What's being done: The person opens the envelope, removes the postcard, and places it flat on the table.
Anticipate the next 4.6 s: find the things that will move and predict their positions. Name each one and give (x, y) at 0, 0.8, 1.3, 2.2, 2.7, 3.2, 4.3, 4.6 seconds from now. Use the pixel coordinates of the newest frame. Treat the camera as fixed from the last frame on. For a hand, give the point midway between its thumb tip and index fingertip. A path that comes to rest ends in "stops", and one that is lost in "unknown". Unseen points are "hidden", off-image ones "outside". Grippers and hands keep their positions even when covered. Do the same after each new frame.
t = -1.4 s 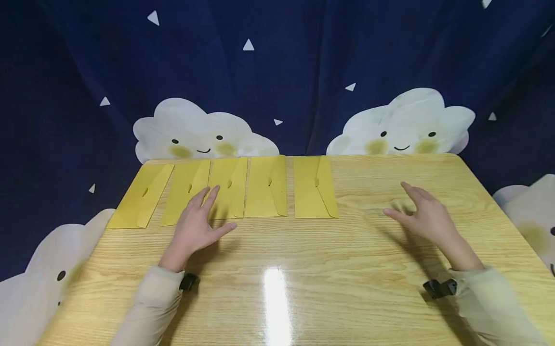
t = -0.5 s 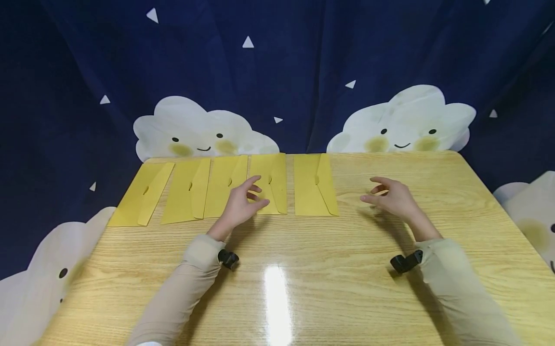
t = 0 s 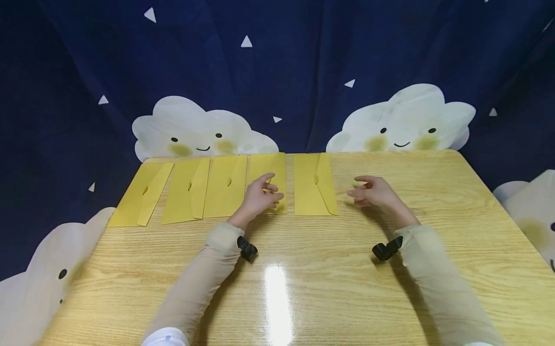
yellow envelope: (314, 183) (314, 183) (315, 183) (319, 186) (321, 194) (319, 201) (322, 225) (321, 234)
left hand: (281, 183) (296, 186) (298, 187) (304, 195) (304, 203) (304, 212) (304, 240) (304, 249)
right hand: (353, 184) (341, 183) (339, 185) (339, 194) (341, 201) (340, 206) (344, 222) (343, 229)

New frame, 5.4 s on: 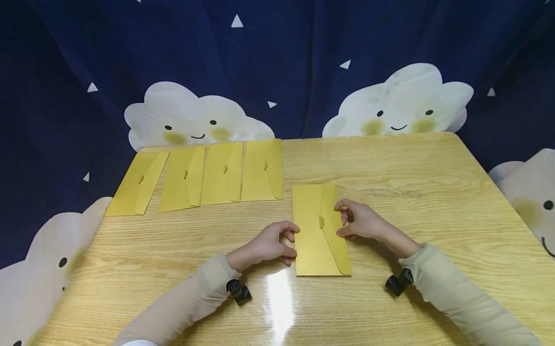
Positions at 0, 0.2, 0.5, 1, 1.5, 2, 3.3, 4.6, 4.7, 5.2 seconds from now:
left hand: (301, 245) (301, 243) (297, 230) (306, 220) (319, 219) (330, 222) (328, 224) stops

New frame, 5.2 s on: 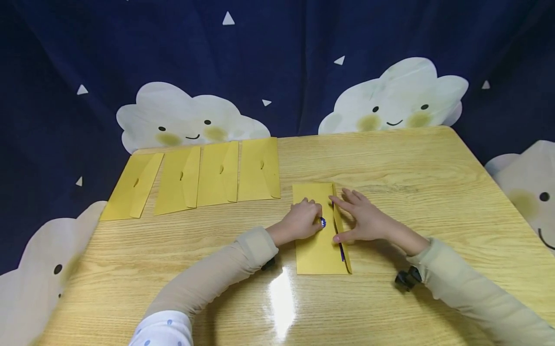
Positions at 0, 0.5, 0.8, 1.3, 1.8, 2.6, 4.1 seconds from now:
left hand: (323, 224) (323, 223) (324, 223) (324, 224) (324, 224) (323, 218) (342, 218)
right hand: (334, 217) (342, 216) (348, 216) (355, 219) (352, 225) unknown

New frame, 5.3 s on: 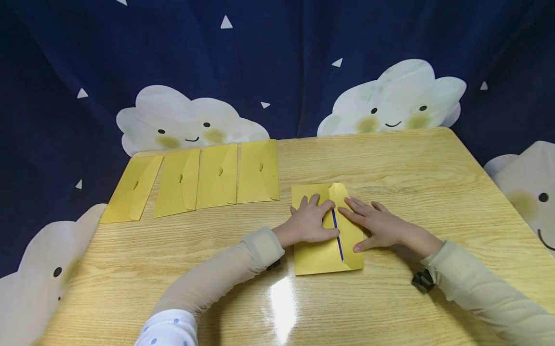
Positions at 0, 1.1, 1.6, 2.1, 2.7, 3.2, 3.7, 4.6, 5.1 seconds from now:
right hand: (348, 228) (346, 237) (346, 236) (346, 236) (347, 236) (349, 235) (354, 234) (351, 216) (351, 217)

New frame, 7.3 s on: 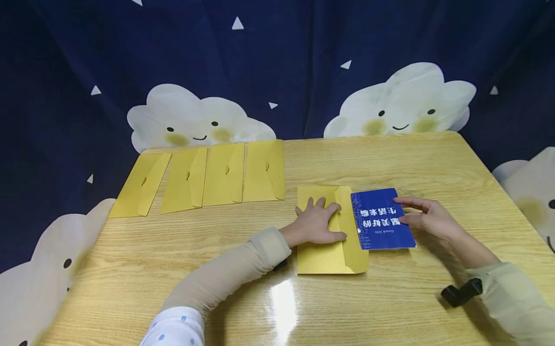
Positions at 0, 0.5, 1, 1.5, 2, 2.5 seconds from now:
blue postcard with white text: (382, 218) (392, 218) (400, 216) stops
left hand: (345, 221) (345, 221) (345, 224) (342, 223) (318, 213) (317, 227)
right hand: (398, 208) (405, 206) (415, 206) stops

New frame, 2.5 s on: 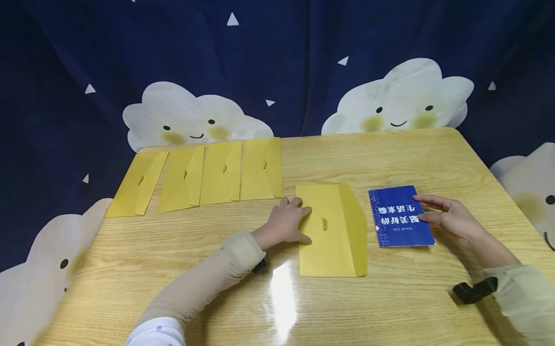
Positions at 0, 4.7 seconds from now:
yellow envelope: (324, 229) (385, 180)
blue postcard with white text: (401, 216) (450, 170)
left hand: (314, 225) (384, 200)
right hand: (415, 205) (469, 173)

